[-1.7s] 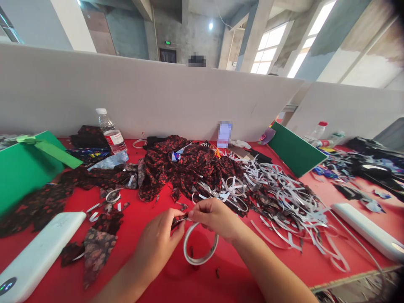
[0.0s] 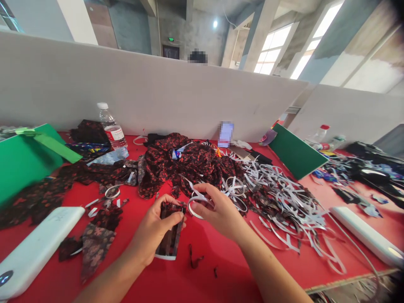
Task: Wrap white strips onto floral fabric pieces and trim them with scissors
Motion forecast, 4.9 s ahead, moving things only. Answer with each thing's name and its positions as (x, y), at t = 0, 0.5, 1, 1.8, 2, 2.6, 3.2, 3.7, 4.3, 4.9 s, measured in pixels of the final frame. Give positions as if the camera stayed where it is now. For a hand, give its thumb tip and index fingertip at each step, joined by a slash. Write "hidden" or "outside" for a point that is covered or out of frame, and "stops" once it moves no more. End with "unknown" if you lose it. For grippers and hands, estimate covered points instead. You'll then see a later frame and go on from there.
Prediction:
dark floral fabric piece with white strips: (170, 232) (173, 234) (174, 229) (169, 226) (175, 225) (176, 227) (175, 227) (174, 228) (173, 232) (179, 243)
white tape roll: (201, 207) (194, 207) (203, 206) (214, 217) (209, 228) (207, 230) (207, 228) (205, 220) (203, 226) (199, 218)
left hand: (183, 211)/(176, 208) (185, 216)/(181, 214) (174, 205)/(182, 200) (169, 202)/(175, 192) (173, 209)/(182, 200) (177, 211)/(188, 205) (176, 211)/(185, 208) (175, 208)/(182, 203) (174, 207)/(184, 210) (187, 218)/(187, 221)
right hand: (192, 205)/(193, 192) (188, 212)/(192, 192) (191, 207)/(197, 188) (202, 202)/(205, 206) (194, 213)/(196, 217) (191, 212)/(193, 218) (191, 213)/(193, 218) (193, 212)/(191, 219) (193, 214)/(188, 218) (193, 219)/(194, 215)

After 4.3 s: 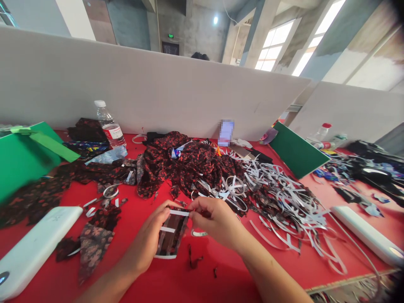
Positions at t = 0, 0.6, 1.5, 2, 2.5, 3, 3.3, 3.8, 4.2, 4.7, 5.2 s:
dark floral fabric piece with white strips: (172, 233) (178, 245) (168, 238) (174, 230) (177, 244) (178, 233) (182, 243) (180, 240) (181, 235) (182, 228) (183, 230)
white tape roll: (202, 226) (198, 218) (192, 206) (196, 194) (191, 220) (191, 220) (191, 220) (191, 220) (191, 220) (191, 220) hidden
left hand: (172, 207)/(183, 210) (186, 219)/(186, 221) (171, 205)/(170, 206) (173, 199)/(172, 197) (183, 215)/(175, 213) (170, 207)/(170, 209) (172, 209)/(169, 213) (173, 215)/(181, 209) (176, 215)/(184, 207) (178, 214)/(178, 204) (180, 217)/(179, 209)
right hand: (192, 215)/(187, 219) (192, 220)/(193, 216) (190, 214)/(189, 216) (201, 195)/(203, 198) (177, 215)/(180, 219) (188, 200)/(189, 208) (187, 202)/(187, 209) (189, 202)/(189, 206) (191, 198)/(188, 198) (185, 221)/(182, 226) (185, 223)/(185, 229)

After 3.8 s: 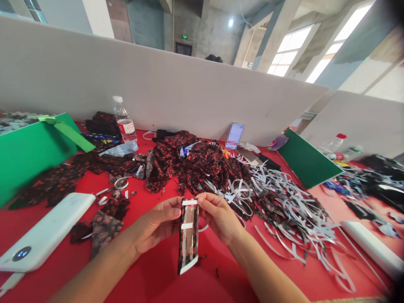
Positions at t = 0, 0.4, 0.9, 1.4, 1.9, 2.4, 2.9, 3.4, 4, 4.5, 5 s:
dark floral fabric piece with white strips: (189, 235) (189, 231) (191, 224) (191, 226) (190, 226) (190, 227) (191, 227) (188, 217) (192, 224) (191, 227) (191, 227)
left hand: (183, 211)/(190, 206) (186, 211)/(193, 204) (188, 210)/(187, 201) (190, 213)/(187, 206) (192, 213)/(190, 205) (192, 213)/(191, 205) stops
right hand: (199, 199)/(198, 204) (200, 196)/(196, 196) (193, 217)/(190, 222) (193, 220)/(193, 226) (194, 219)/(195, 227) (195, 218)/(195, 227) (194, 217)/(193, 224) (193, 215)/(192, 220) stops

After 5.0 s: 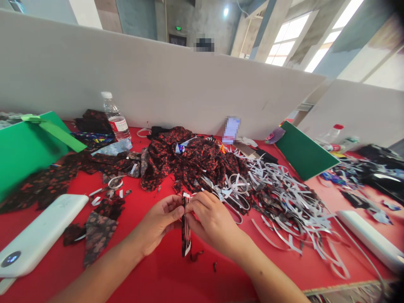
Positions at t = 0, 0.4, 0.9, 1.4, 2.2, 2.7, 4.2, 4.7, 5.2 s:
dark floral fabric piece with white strips: (186, 225) (188, 215) (181, 203) (184, 205) (180, 204) (174, 209) (179, 223) stops
left hand: (185, 207)/(186, 204) (183, 206)/(182, 198) (182, 214)/(172, 191) (183, 216)/(171, 186) (176, 215)/(168, 186) (166, 195)/(171, 184) (187, 214)/(189, 207) stops
right hand: (188, 210)/(186, 216) (192, 209)/(190, 214) (190, 213)/(191, 214) (206, 187)/(205, 182) (203, 189)/(202, 194) (201, 190)/(199, 193) (194, 203)/(192, 210) stops

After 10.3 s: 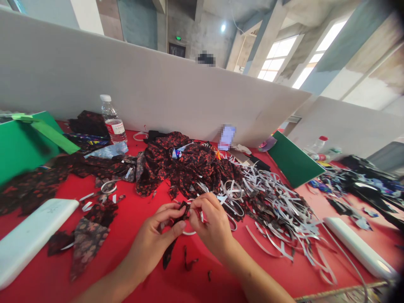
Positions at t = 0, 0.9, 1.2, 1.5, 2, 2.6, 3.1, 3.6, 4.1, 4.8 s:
dark floral fabric piece with white strips: (176, 227) (173, 235) (173, 235) (172, 235) (172, 235) (173, 229) (174, 231) (175, 230) (172, 217) (171, 216)

